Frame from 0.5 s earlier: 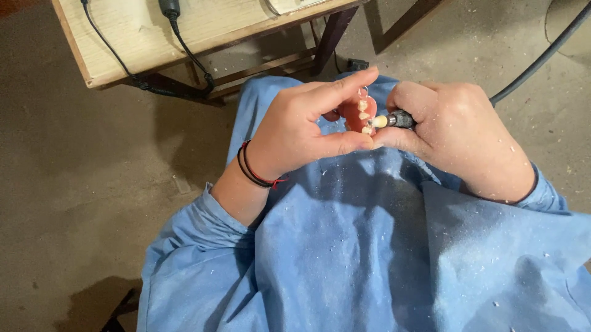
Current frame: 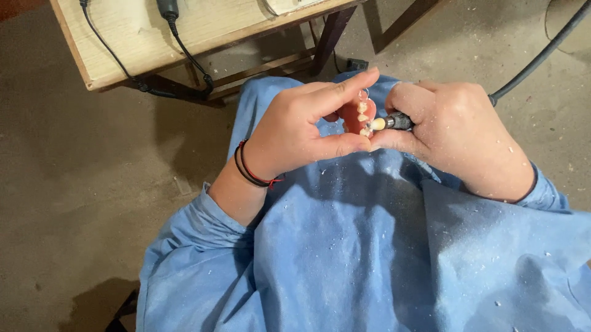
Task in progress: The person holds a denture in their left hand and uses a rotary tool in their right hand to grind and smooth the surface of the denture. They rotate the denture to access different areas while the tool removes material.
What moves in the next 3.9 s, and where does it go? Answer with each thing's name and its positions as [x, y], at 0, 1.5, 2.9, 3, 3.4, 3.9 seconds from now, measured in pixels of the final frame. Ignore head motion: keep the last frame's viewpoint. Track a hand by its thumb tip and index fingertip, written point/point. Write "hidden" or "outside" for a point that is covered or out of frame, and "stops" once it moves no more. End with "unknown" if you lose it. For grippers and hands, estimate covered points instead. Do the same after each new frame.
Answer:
pink partial denture: [361, 114] [368, 135] [372, 141] [372, 141] [367, 136] [363, 112]
black corded rotary tool: [399, 121] [401, 140] [409, 131] [408, 129] [410, 129] [434, 120]
left hand: [370, 141]/[375, 76] [373, 165]/[390, 100] [382, 164]/[388, 117] [381, 163]/[388, 117] [381, 147]/[384, 109] [385, 139]/[381, 86]
right hand: [369, 142]/[399, 116] [368, 165]/[400, 131] [387, 161]/[400, 130] [388, 159]/[401, 129] [381, 154]/[404, 125] [379, 126]/[389, 101]

